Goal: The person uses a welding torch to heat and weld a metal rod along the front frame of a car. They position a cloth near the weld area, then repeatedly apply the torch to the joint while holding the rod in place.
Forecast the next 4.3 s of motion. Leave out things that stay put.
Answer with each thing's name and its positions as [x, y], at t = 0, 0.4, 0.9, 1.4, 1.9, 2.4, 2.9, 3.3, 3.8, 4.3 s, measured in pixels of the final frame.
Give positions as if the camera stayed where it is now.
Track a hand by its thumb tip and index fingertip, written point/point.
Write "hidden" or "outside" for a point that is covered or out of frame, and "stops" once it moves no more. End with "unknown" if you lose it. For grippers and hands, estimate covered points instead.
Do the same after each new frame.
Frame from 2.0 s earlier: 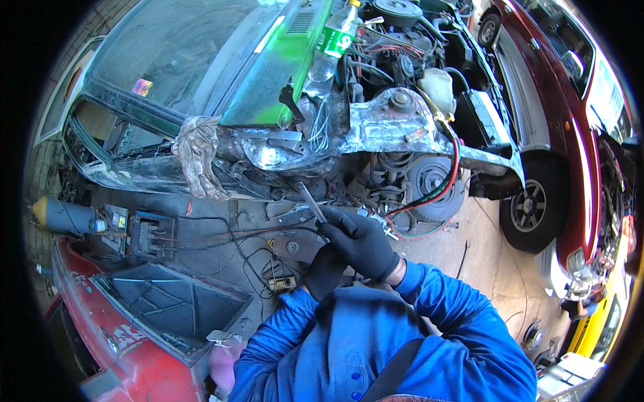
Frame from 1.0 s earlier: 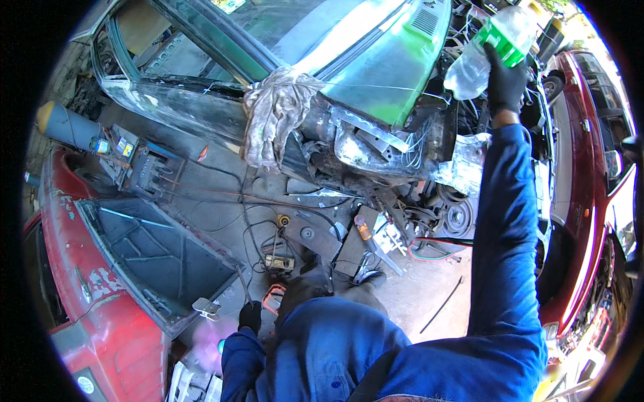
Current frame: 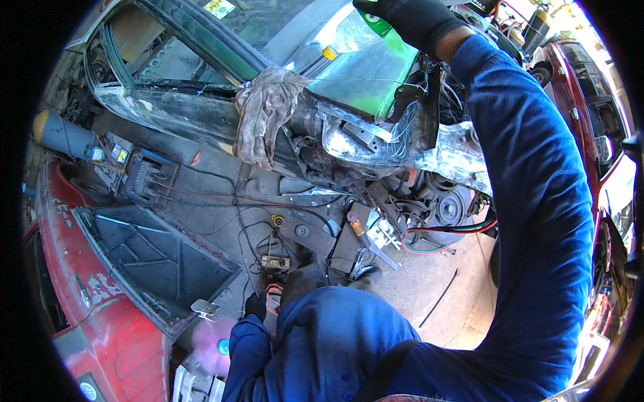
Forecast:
clear plastic bottle with green label: [370, 20] [371, 19] [371, 20] [368, 23] [363, 24] [361, 29] [357, 33] [352, 35] [348, 37] [347, 40]

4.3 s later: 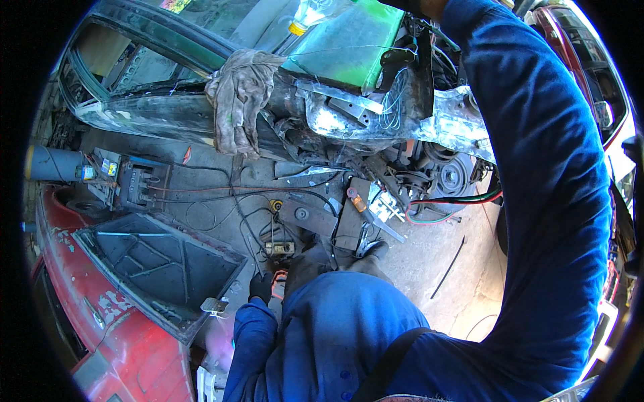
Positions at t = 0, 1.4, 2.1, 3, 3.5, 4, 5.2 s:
clear plastic bottle with green label: [318, 8] [299, 22] outside [324, 9] [317, 16] [310, 20] [372, 118]
flat steel chisel: [255, 260] [244, 251] hidden [164, 97] [160, 100] [155, 103] [228, 229]
dirty grey rag: [240, 97] [240, 97] [238, 95] [231, 81] stops
left hand: [269, 273]/[267, 275] [264, 263]/[266, 264] [209, 140]/[221, 134] [191, 92]/[175, 91] [194, 110]/[191, 99] [177, 106]/[167, 103] [235, 244]/[234, 240]
right hand: outside outside outside outside outside outside [372, 107]/[372, 73]

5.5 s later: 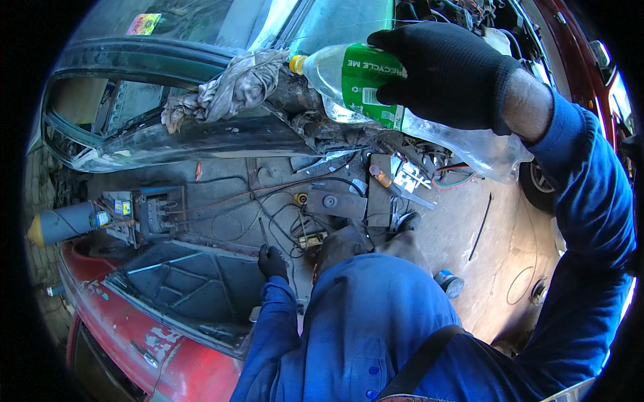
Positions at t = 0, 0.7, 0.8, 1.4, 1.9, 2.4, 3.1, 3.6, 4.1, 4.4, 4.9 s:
clear plastic bottle with green label: [392, 95] [382, 121] [381, 139] [398, 179] [413, 105] outside outside outside outside stops
flat steel chisel: [264, 234] [286, 206] [289, 195] [278, 224] [278, 251] stops
left hand: [272, 247]/[268, 243] [289, 232]/[282, 219] [291, 226]/[283, 212] [281, 252]/[276, 244] [282, 267]/[282, 265] stops
right hand: [387, 85]/[379, 45] [380, 122]/[377, 86] [382, 143]/[381, 103] [399, 204]/[399, 161] [431, 116]/[412, 75] outside outside outside outside outside outside

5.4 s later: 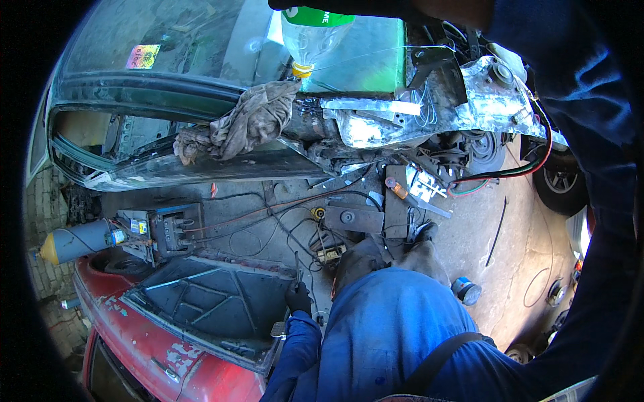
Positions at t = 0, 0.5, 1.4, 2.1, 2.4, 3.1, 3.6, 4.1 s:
clear plastic bottle with green label: [316, 24] [504, 23] [406, 24] [458, 17] stops
flat steel chisel: [297, 269] [297, 278] [311, 294] [456, 196] [549, 125] [519, 85] [525, 93] [525, 93]
brass gas welding torch: [522, 87] [522, 87] [522, 87] [522, 87] [522, 87] [513, 77] stops
left hand: [302, 282]/[302, 281] [299, 289]/[301, 291] [315, 306]/[312, 302] [415, 230]/[404, 209] [484, 122]/[473, 95] [481, 95]/[465, 81] [414, 73]/[389, 66] [412, 73]/[388, 67]
right hand: [438, 18]/outside outside [419, 10]/[427, 4] [470, 239]/[473, 216] [537, 193]/[547, 172] [513, 92]/[525, 74] [516, 93]/[524, 76] [516, 98]/[521, 80]

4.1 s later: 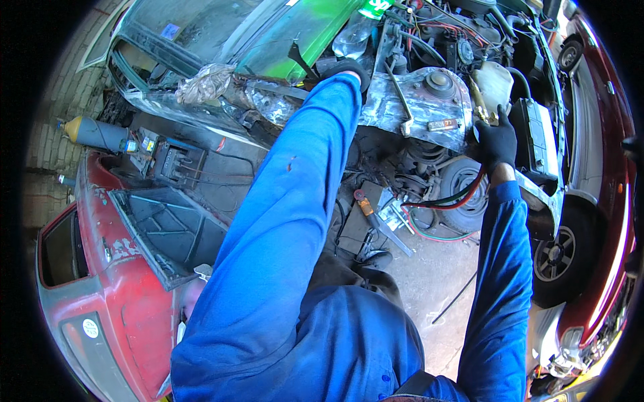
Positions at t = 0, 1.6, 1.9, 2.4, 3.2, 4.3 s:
coil of thin welding wire: hidden [336, 176] [315, 243] [342, 115] hidden hidden
brass gas welding torch: [478, 99] [476, 101] [487, 93] [563, 189] [507, 239] [496, 244]
left hand: [359, 78]/[344, 71] [356, 147]/[341, 129] [316, 247]/[324, 237] [354, 132]/[337, 101] [361, 65]/[346, 55] [380, 78]/[377, 72]
right hand: [476, 124]/[494, 108] [474, 122]/[491, 109] [494, 117]/[504, 95] [536, 258]/[573, 233] [462, 314]/[479, 294] [450, 330]/[463, 313]

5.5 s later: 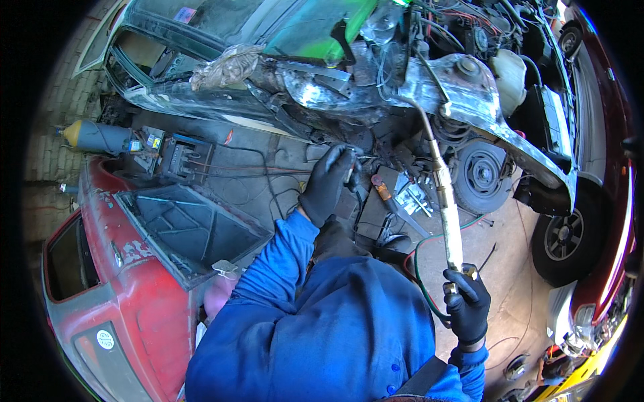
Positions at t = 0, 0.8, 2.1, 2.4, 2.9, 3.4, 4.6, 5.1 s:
brass gas welding torch: [446, 196] [299, 170] [272, 186] [259, 190] [271, 194] [355, 219] [505, 270] [499, 253]
small orange lighter: [349, 173] [247, 125] [267, 187] [253, 208] [276, 216] [307, 225] hidden [420, 89]
left hand: [351, 153]/[357, 150] [245, 110]/[252, 122] [275, 203]/[283, 199] [258, 194]/[270, 196] [272, 199]/[280, 204] [307, 240]/[320, 227] [438, 94]/[432, 68] [389, 72]/[373, 56]
right hand: [446, 300]/[448, 274] [283, 253]/[302, 237] [282, 244]/[292, 220] [272, 230]/[282, 223] [282, 245]/[295, 229] [363, 287]/[369, 275] [464, 338]/[457, 320] [463, 324]/[455, 303]

